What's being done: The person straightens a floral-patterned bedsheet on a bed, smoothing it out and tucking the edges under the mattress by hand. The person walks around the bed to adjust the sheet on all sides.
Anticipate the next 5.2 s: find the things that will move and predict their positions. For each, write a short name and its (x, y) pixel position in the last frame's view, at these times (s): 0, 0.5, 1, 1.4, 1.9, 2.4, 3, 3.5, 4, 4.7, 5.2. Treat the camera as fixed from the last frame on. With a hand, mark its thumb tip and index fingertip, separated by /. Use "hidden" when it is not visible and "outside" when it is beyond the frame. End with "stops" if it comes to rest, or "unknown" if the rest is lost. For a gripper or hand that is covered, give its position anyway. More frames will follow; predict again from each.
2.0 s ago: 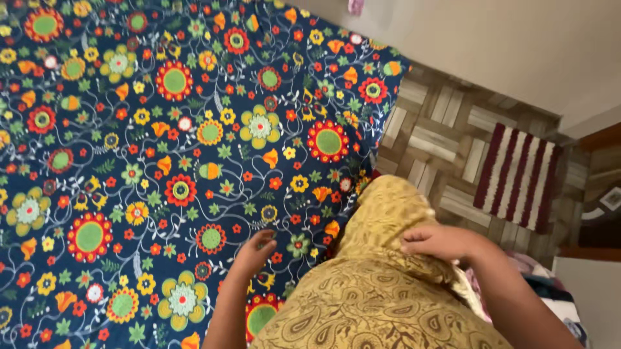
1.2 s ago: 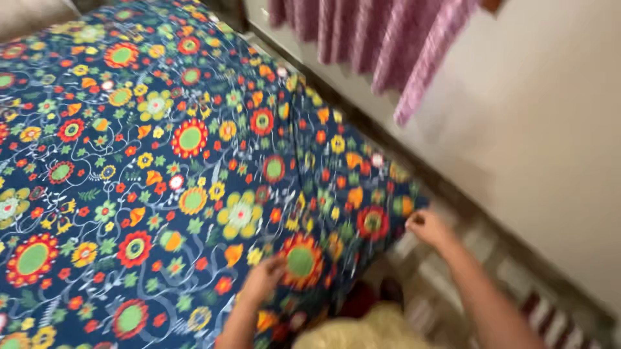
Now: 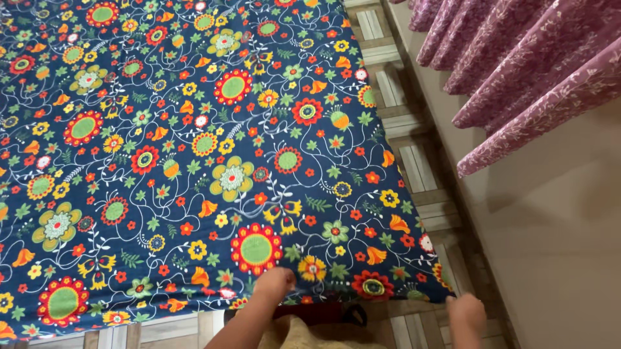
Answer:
navy floral bedsheet: (194, 145) (176, 142) (165, 145) (156, 152) (100, 139) (100, 139) (100, 139) (100, 139) (100, 139) (100, 139) outside
left hand: (291, 286)/(291, 283) (278, 283)/(280, 275) (272, 286)/(274, 286) (250, 304)/(254, 292) (61, 316)/(75, 303) outside outside outside outside outside outside
right hand: (446, 291)/(460, 298) (391, 277)/(408, 240) (422, 269)/(422, 251) (340, 261)/(344, 219) (165, 282)/(172, 242) (121, 284)/(147, 250) (39, 258)/(64, 242) outside outside outside outside

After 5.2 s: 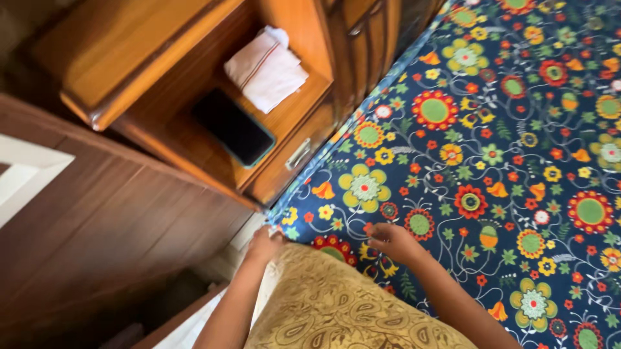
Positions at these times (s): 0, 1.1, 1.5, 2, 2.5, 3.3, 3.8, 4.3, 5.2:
navy floral bedsheet: (490, 174) (440, 183) (445, 164) (441, 146) (430, 146) (422, 144) (405, 151) (418, 144) (533, 196)
left hand: (281, 235)/(272, 225) (285, 240)/(290, 224) (280, 235)/(275, 225) (273, 232)/(268, 231) (293, 213)/(278, 213) (302, 213)/(299, 218) (297, 228)/(290, 216) (301, 255)/(300, 255) (295, 268)/(296, 257)
right hand: (369, 242)/(369, 232) (337, 186)/(340, 185) (341, 139)/(342, 145) (327, 162)/(328, 149) (324, 169)/(330, 150) (322, 173)/(324, 152) (317, 182)/(324, 173) (294, 209)/(298, 179) (338, 278)/(340, 254)

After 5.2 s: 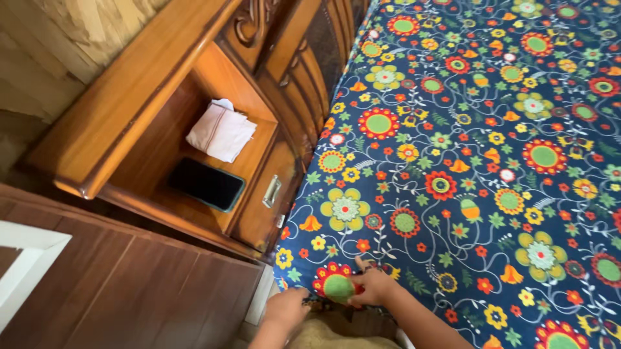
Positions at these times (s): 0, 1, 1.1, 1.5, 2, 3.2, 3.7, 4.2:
navy floral bedsheet: (475, 155) (604, 225) stops
left hand: (307, 308)/(305, 296) (430, 328)/(437, 307) (425, 323)/(432, 302) (410, 317)/(426, 298) (435, 338)/(458, 323) outside outside outside
right hand: (353, 302)/(347, 278) outside outside outside outside outside outside unknown

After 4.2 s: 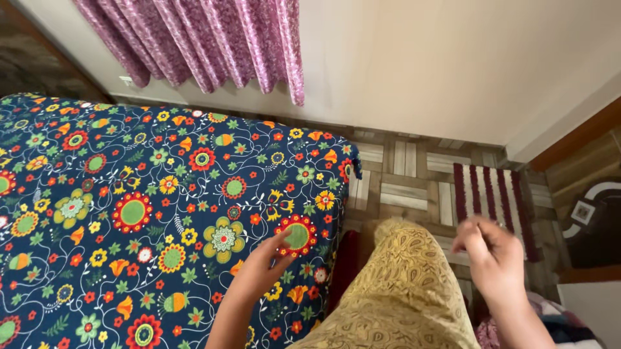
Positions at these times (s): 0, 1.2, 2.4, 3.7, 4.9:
left hand: (292, 260)/(289, 232) (387, 77)/(380, 72) (237, 21)/(228, 19) outside outside
right hand: (468, 228)/(458, 242) (478, 41)/(473, 32) outside outside outside

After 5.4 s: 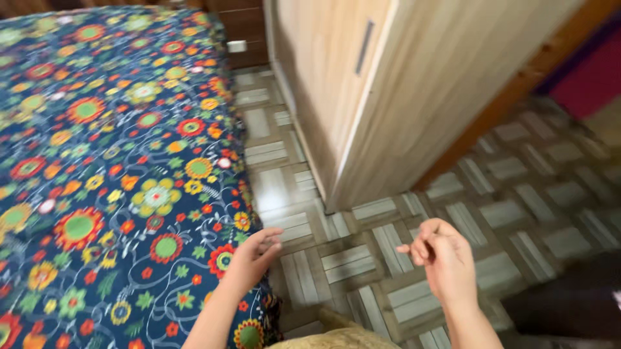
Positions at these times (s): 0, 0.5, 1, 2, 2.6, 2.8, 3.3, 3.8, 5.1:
navy floral bedsheet: (112, 170) (112, 170) (112, 170) (112, 170) (112, 170) (112, 170) (82, 34) (72, 30) outside
left hand: (281, 248)/(282, 232) (245, 224)/(242, 209) (188, 125)/(185, 115) (178, 20)/(174, 18) outside outside outside outside outside
right hand: (428, 233)/(420, 237) (343, 154)/(340, 167) (249, 59)/(255, 73) outside outside (200, 2)/(201, 3) (189, 20)/(192, 17) (184, 8)/(190, 19) outside

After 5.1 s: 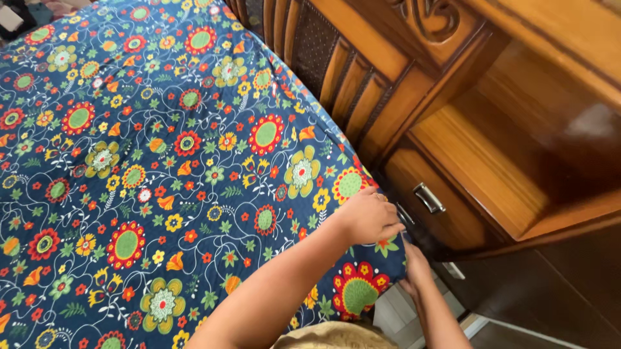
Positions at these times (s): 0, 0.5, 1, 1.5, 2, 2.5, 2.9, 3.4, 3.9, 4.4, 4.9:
navy floral bedsheet: (165, 174) (177, 167) (162, 177) (174, 179) (204, 195) (229, 209) (216, 208) (181, 200) (140, 188) (140, 188) (214, 228)
left hand: (402, 232)/(391, 226) (395, 241)/(375, 233) (381, 248)/(355, 240) (397, 288)/(386, 264) (348, 298)/(380, 284) (350, 321)/(366, 293) (340, 322)/(343, 313) (349, 321)/(349, 311) (274, 291)/(274, 277) (259, 230)/(237, 204) (351, 286)/(290, 275)
right hand: (401, 241)/(388, 242) (409, 226)/(412, 222) (349, 255)/(341, 241) (369, 272)/(362, 264) (404, 332)/(402, 340) (421, 306)/(436, 285) (415, 278)/(420, 275) (417, 272)/(425, 257) (369, 286)/(374, 257) (314, 247)/(313, 222) (353, 189)/(365, 164)

